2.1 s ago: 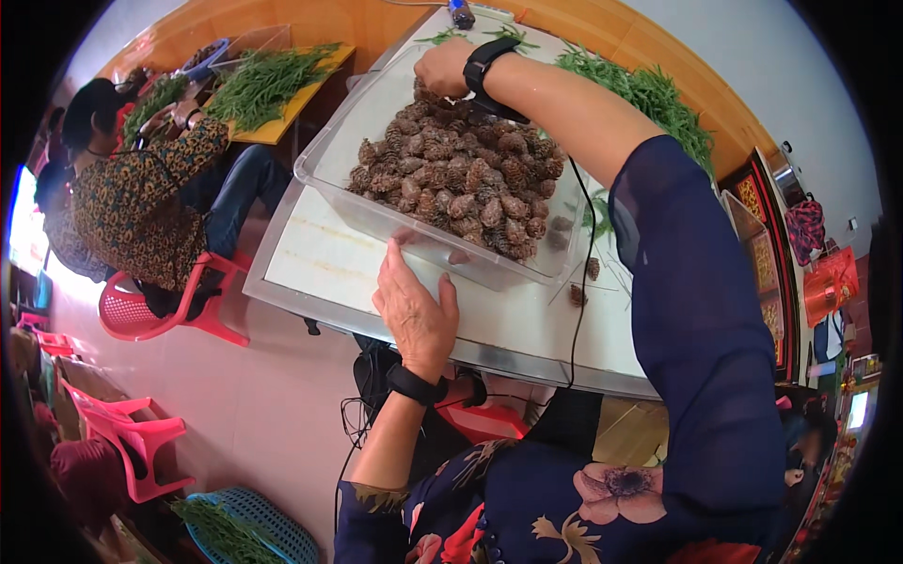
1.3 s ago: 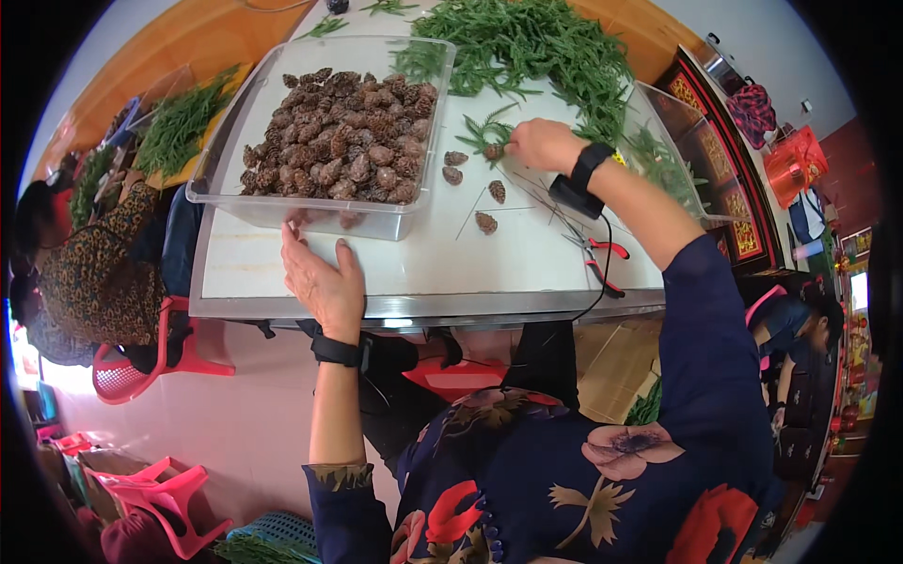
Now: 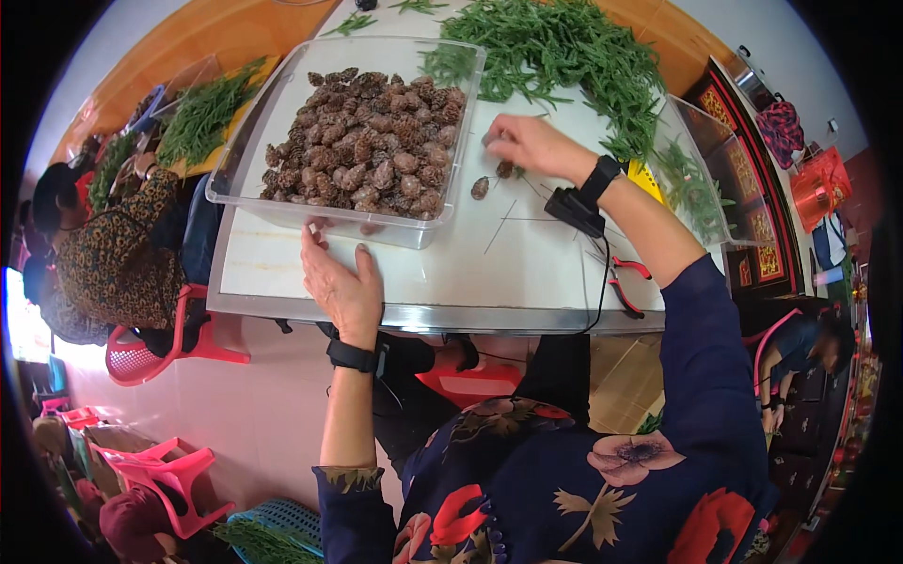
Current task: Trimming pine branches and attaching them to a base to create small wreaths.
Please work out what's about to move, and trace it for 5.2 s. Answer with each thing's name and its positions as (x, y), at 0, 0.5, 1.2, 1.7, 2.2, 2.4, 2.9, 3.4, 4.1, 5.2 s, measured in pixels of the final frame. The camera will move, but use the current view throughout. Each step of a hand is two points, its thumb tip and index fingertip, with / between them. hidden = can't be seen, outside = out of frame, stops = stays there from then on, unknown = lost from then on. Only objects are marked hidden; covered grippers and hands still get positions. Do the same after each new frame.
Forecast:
dark brown pine cone: hidden hidden hidden (485, 108) (494, 168) stops
right hand: (494, 156)/(493, 150) (479, 204)/(469, 189) (395, 178)/(403, 156) (525, 113)/(543, 122) (439, 150)/(431, 142) (420, 184)/(415, 185) (480, 101)/(489, 100) (459, 106)/(453, 93) (374, 215)/(350, 210) (530, 160)/(541, 167)

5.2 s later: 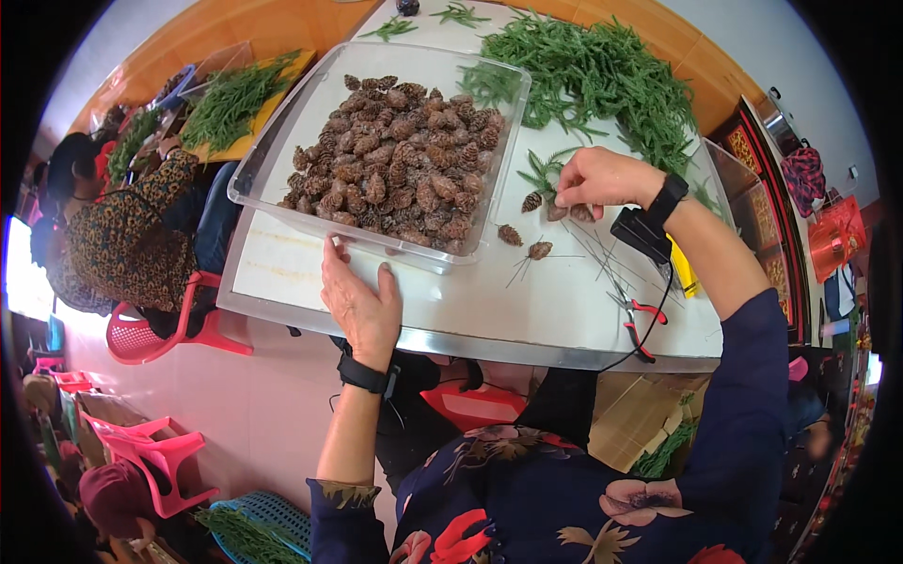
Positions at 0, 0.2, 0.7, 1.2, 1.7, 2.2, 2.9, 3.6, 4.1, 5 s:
small brown pine cone: (556, 211) (545, 233) stops
small brown pine cone: (581, 213) (569, 246) stops
small brown pine cone: hidden hidden hidden hidden hidden hidden (527, 124) (536, 221) stops
small brown pine cone: hidden hidden hidden hidden hidden hidden (567, 127) (564, 223) stops
right hand: (565, 196)/(574, 203) (499, 115)/(506, 104) (388, 202)/(356, 185) (366, 163)/(356, 159) (393, 140)/(385, 134) (376, 178)/(379, 171) (588, 138)/(579, 122) (559, 203)/(560, 185) (401, 130)/(410, 119) (548, 143)/(562, 136)

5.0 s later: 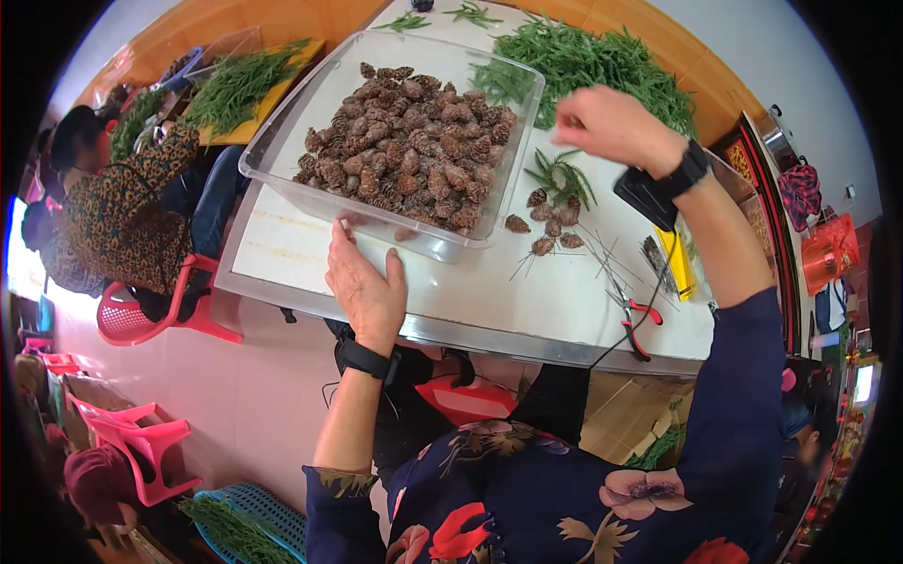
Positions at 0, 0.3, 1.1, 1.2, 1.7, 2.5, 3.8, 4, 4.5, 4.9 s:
right hand: (559, 140)/(571, 135) (441, 134)/(436, 123) (449, 107)/(446, 96) (449, 124)/(441, 113) (440, 134)/(439, 122) (452, 121)/(449, 113) (551, 173)/(557, 176) (528, 89)/(530, 82) (384, 99)/(380, 94) (378, 73)/(382, 71)

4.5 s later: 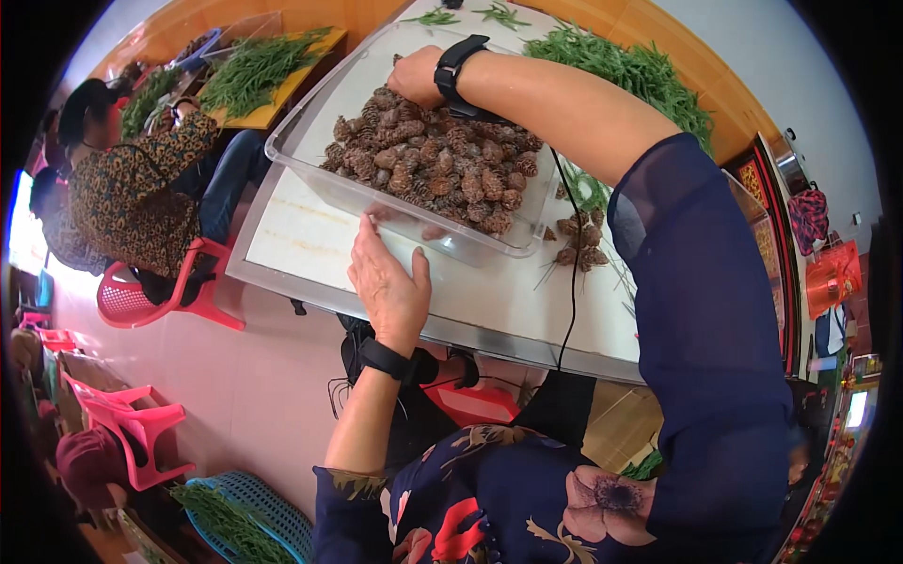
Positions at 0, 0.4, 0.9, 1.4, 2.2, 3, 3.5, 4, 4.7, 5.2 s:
pine cone on a wire stem: hidden hidden hidden hidden hidden hidden (574, 337) (576, 393) (627, 404) (656, 409)
small brown pine cone: hidden hidden hidden hidden (582, 151) (578, 178) hidden hidden hidden hidden
left hand: (417, 256)/(364, 216) (418, 256)/(365, 216) (417, 256)/(364, 216) (415, 255)/(364, 215) (410, 253)/(361, 212) (407, 249)/(359, 210) (491, 333)/(479, 295) (584, 375)/(592, 377) (634, 377)/(632, 380) (591, 160)/(572, 134)
right hand: (415, 94)/(411, 88) (412, 67)/(416, 65) (344, 148)/(344, 143) (356, 127)/(362, 121) (598, 177)/(590, 181) (591, 205)/(585, 207) (611, 330)/(613, 327) (614, 377)/(620, 367) (649, 377)/(650, 375) (666, 387)/(661, 387)

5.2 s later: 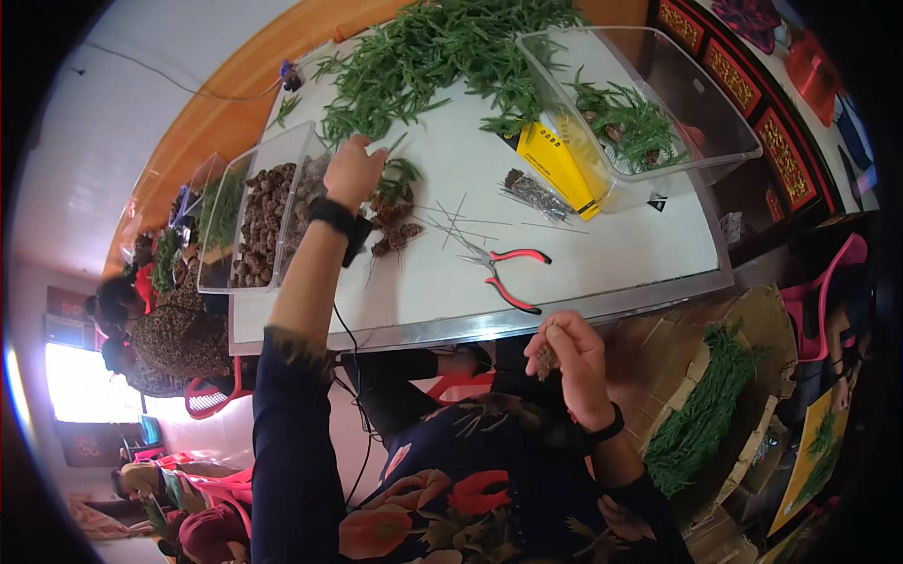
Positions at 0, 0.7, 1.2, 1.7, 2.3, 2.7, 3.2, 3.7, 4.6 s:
green pine sprig: (397, 176) (407, 161) (365, 133) (380, 272) (359, 308) (368, 306) (405, 305) (400, 320) (401, 327)
pine cone on a wire stem: (545, 360) (533, 388) (508, 372) (477, 353) (437, 358) (439, 362) (432, 356) hidden hidden
left hand: (382, 150)/(363, 142) (388, 155)/(378, 152) (354, 144)/(351, 158) (348, 275)/(361, 278) (356, 306)/(369, 317) (364, 310)/(374, 326) (385, 321)/(402, 333) (387, 334)/(405, 344) (380, 339)/(386, 325)
right hand: (553, 328)/(543, 331) (534, 357)/(529, 361) (510, 345)/(507, 347) (473, 323)/(473, 324) (428, 333)/(430, 335) (431, 337)/(431, 338) (422, 335)/(422, 331) (409, 340)/(408, 334) (412, 342)/(413, 336)

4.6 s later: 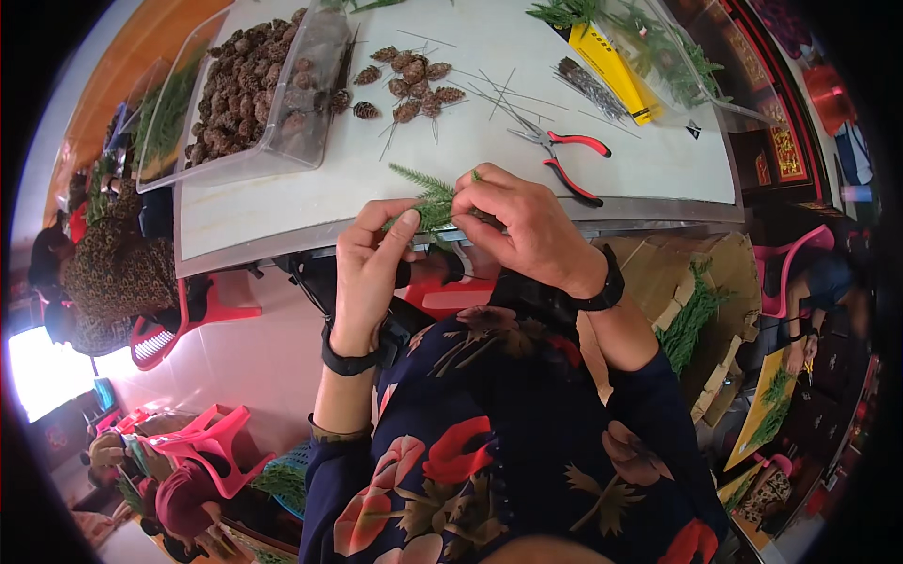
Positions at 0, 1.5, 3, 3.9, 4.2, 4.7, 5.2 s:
green pine sprig: (433, 206) (427, 205) (429, 226) (439, 252) (452, 268) (454, 291) (458, 305)
pine cone on a wire stem: hidden (474, 232) (447, 246) hidden hidden hidden (429, 299)
left hand: (413, 219)/(416, 201) (423, 224)/(418, 218) (424, 243)/(432, 228) (432, 252)/(435, 245) (427, 253)/(437, 249) (436, 261)/(448, 266) (442, 261)/(450, 261)
right hand: (463, 221)/(468, 213) (458, 224)/(462, 215) (448, 259)/(458, 223) (442, 238)/(433, 190) (447, 241)/(438, 230) (449, 257)/(449, 254) (460, 262)/(454, 254)

